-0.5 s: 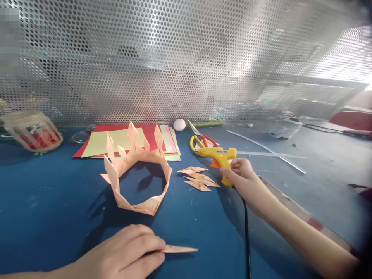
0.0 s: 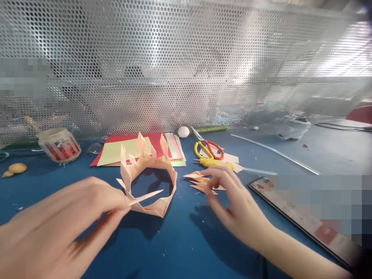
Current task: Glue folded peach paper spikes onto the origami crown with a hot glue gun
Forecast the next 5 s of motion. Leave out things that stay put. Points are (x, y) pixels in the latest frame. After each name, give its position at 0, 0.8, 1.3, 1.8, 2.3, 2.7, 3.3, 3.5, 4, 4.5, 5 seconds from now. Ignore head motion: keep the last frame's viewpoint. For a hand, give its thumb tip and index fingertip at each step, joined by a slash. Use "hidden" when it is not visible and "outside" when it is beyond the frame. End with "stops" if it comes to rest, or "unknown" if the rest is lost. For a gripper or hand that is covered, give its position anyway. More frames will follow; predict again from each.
folded peach paper spike: hidden (142, 201) (142, 205) (143, 208) (143, 212) (144, 212) (145, 212) (145, 213) stops
right hand: (211, 189)/(201, 177) (156, 224)/(152, 195) (158, 221)/(156, 212) (161, 217)/(161, 216) (162, 216)/(160, 216) (161, 216)/(158, 213) (161, 217)/(159, 214) (161, 217)/(158, 215) (160, 218)/(159, 219) stops

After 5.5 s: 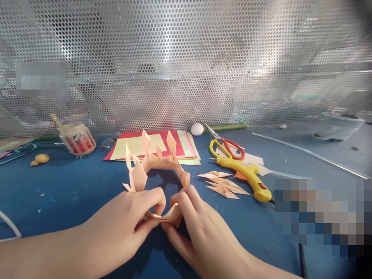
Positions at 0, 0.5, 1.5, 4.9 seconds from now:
peach origami crown: (160, 185) (159, 185) (160, 185) (147, 179)
folded peach paper spike: (155, 215) (154, 212) (152, 216) (132, 204)
right hand: (174, 219)/(172, 218) (175, 219)/(173, 217) (173, 222)/(171, 220) (276, 170)/(275, 160)

